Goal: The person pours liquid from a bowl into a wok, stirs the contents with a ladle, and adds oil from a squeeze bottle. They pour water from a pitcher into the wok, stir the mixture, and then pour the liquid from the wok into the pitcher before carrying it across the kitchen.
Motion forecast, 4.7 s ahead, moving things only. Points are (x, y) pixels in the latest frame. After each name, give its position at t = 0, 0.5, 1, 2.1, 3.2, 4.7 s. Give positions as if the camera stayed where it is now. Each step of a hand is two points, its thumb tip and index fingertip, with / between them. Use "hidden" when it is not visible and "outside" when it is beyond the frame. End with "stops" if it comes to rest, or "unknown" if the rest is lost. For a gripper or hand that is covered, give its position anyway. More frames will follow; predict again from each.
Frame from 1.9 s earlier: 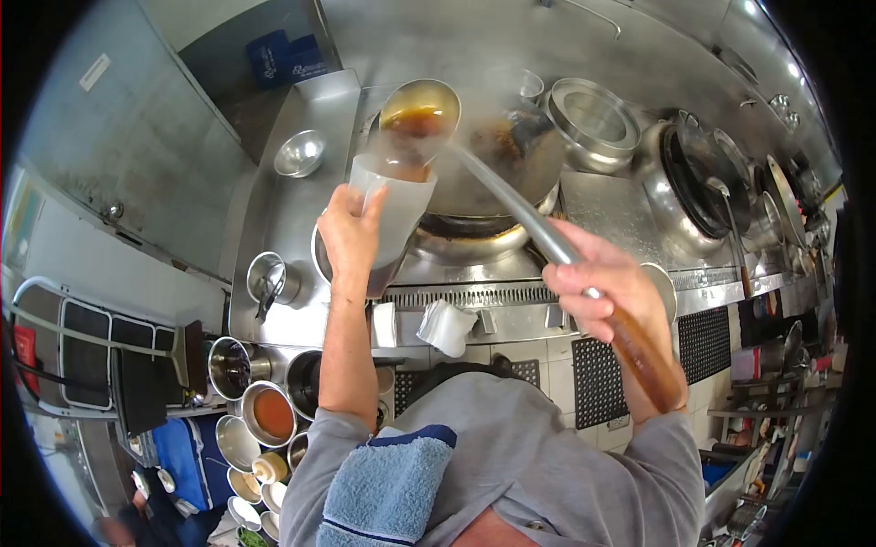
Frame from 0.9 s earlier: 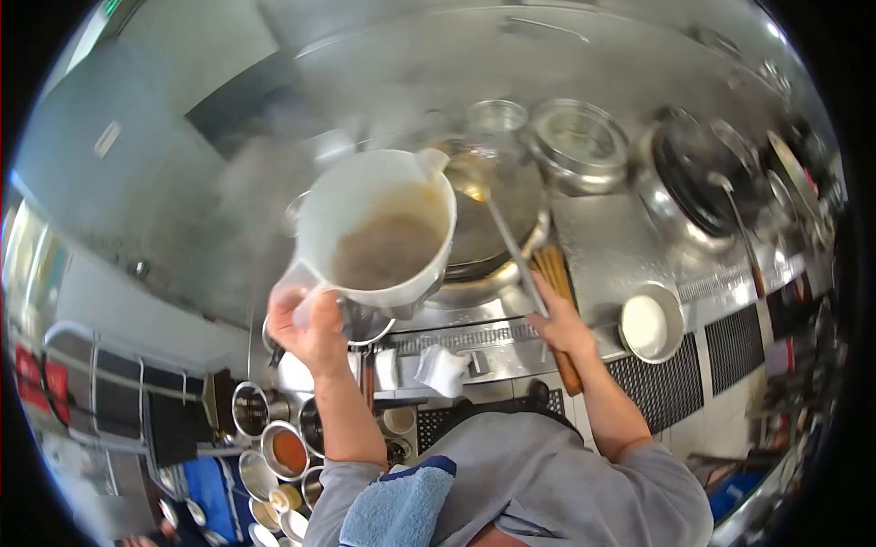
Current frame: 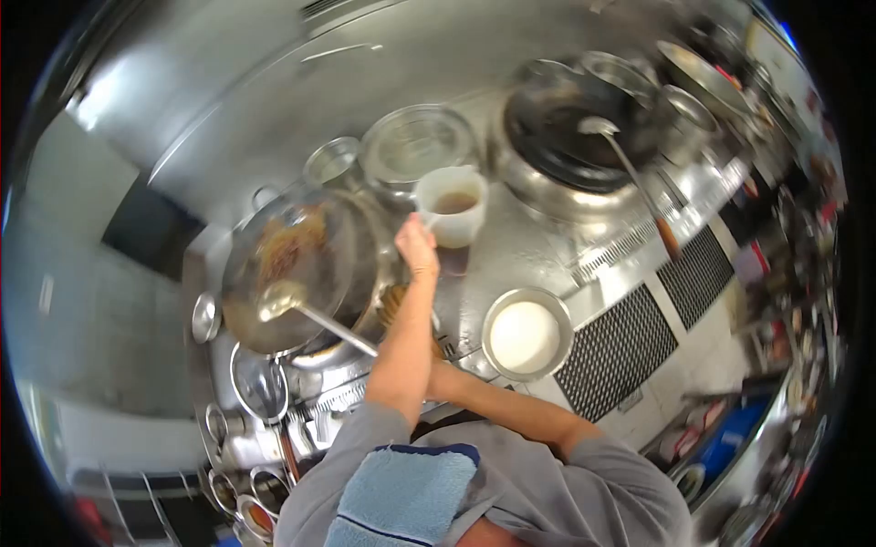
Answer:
steel ladle with wooden handle: (349, 336) (357, 343) (356, 349) (349, 363) (324, 366) (317, 233)
large black wok with loop handles: (298, 271) (298, 271) (298, 271) (298, 271) (291, 280) (314, 156)
folded white cloth: hidden hidden (332, 421) hidden (271, 366) (293, 262)
left hand: (409, 213)/(420, 227) (329, 379)/(320, 370) (348, 426)/(324, 420) (268, 342)/(291, 348) (267, 349)/(279, 348) (295, 251)/(298, 253)
right hand: (400, 384)/(389, 368) (405, 384)/(390, 353) (395, 388)/(378, 350) (376, 407)/(369, 369) (337, 417)/(344, 368) (349, 282)/(340, 244)

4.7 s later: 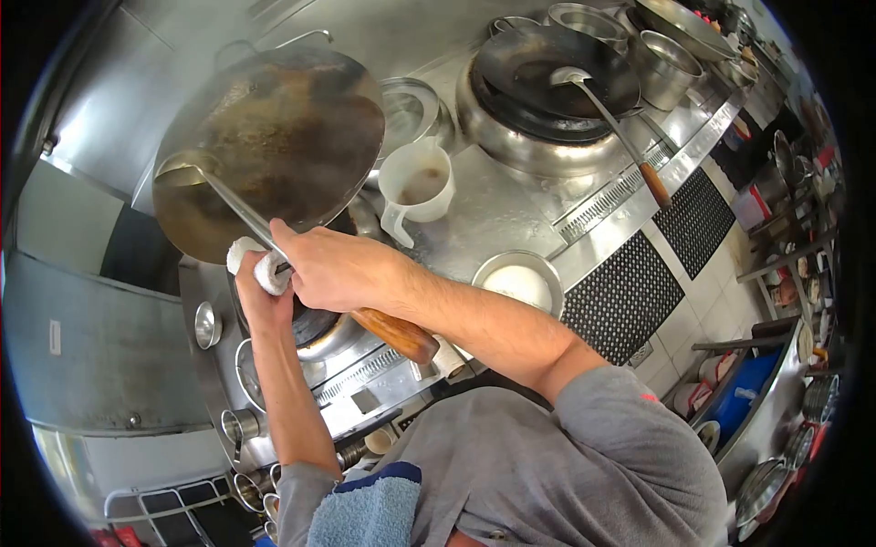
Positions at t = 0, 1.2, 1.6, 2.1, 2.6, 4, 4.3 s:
steel ladle with wooden handle: (266, 232) (279, 209) (276, 203) (276, 200) (275, 200) (289, 259) (234, 271)
large black wok with loop handles: (270, 153) (275, 127) (270, 121) (255, 111) (244, 95) (280, 211) (272, 282)
folded white cloth: (256, 263) (264, 238) (260, 232) (253, 230) (250, 222) (287, 305) (284, 369)
left hand: (259, 251)/(262, 252) (268, 225)/(274, 223) (266, 220)/(274, 216) (262, 221)/(275, 211) (270, 208)/(275, 206) (275, 294)/(282, 289) (281, 357)/(288, 352)
right hand: (303, 275)/(292, 238) (314, 259)/(303, 214) (313, 256)/(302, 212) (317, 259)/(303, 194) (323, 278)/(313, 197) (305, 319)/(292, 268) (246, 320)/(245, 264)

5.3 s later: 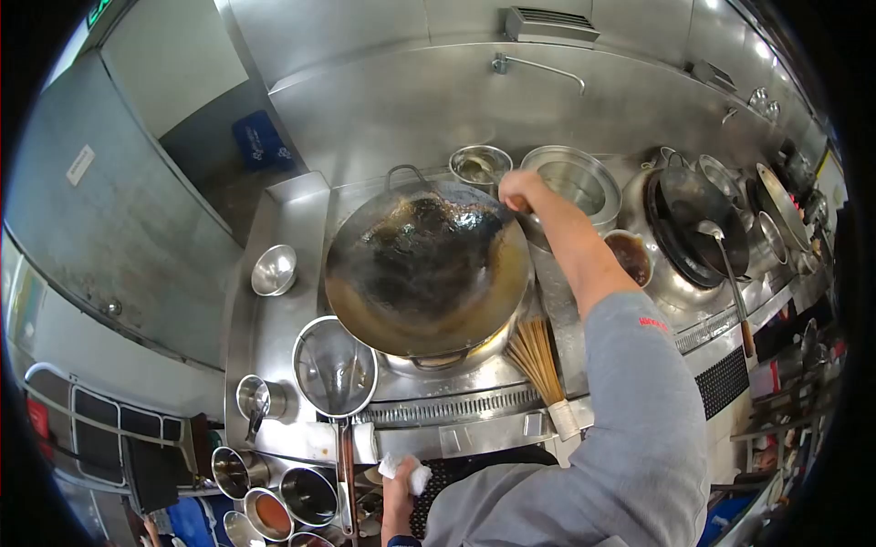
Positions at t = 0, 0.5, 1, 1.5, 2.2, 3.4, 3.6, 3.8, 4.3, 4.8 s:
steel ladle with wooden handle: (495, 183) (560, 177) (572, 210) (570, 344) (559, 204) (567, 209) (581, 204) (567, 191) (491, 317) (502, 335)
folded white cloth: (408, 473) (424, 442) (433, 444) stops
left hand: (409, 460)/(409, 456) (439, 450)/(408, 427) (438, 460)/(411, 429) (433, 462)/(413, 427) (442, 469)/(401, 437) (447, 372)/(441, 374) (453, 368)/(448, 369) (456, 372)/(450, 369) (510, 466)/(512, 455) (555, 439)/(559, 429)
right hand: (507, 205)/(511, 211) (549, 210)/(559, 206) (575, 204)/(579, 211) (600, 380)/(582, 362) (562, 198)/(564, 199) (552, 227)/(555, 229) (575, 187)/(581, 195) (592, 188)/(589, 191) (513, 345)/(520, 350) (569, 386)/(543, 392)

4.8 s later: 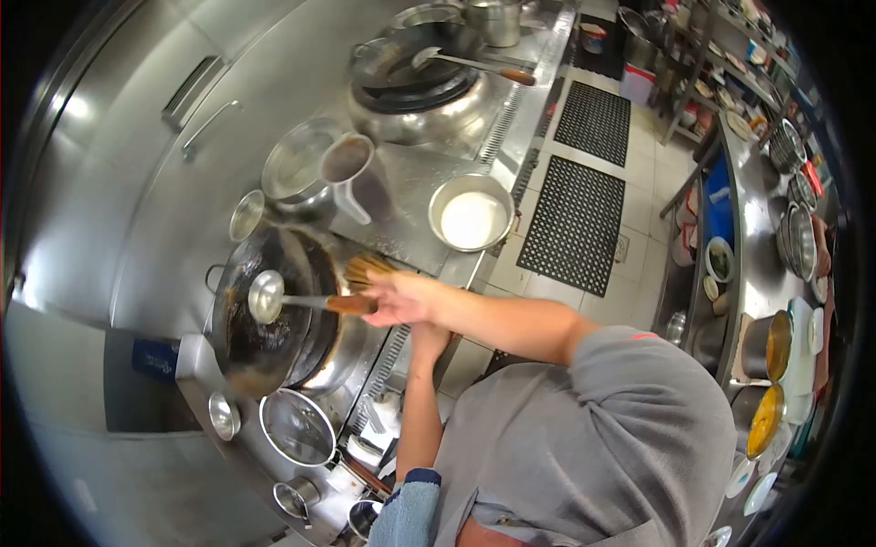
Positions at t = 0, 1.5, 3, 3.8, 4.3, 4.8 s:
translucent plastic pitcher: hidden hidden (351, 172) (384, 108) (519, 34) (600, 22)
small white strainer with handle: hidden hidden (653, 267) (648, 307) (668, 273) (679, 194)
left hand: (442, 314)/(438, 305) (618, 284)/(618, 275) (323, 194)/(334, 205) (330, 112)/(340, 126) outside/(502, 9) outside
right hand: (364, 280)/(360, 302) (735, 501)/(740, 503) (663, 258)/(665, 259) (659, 299)/(661, 302) (678, 268)/(680, 273) (690, 193)/(691, 197)

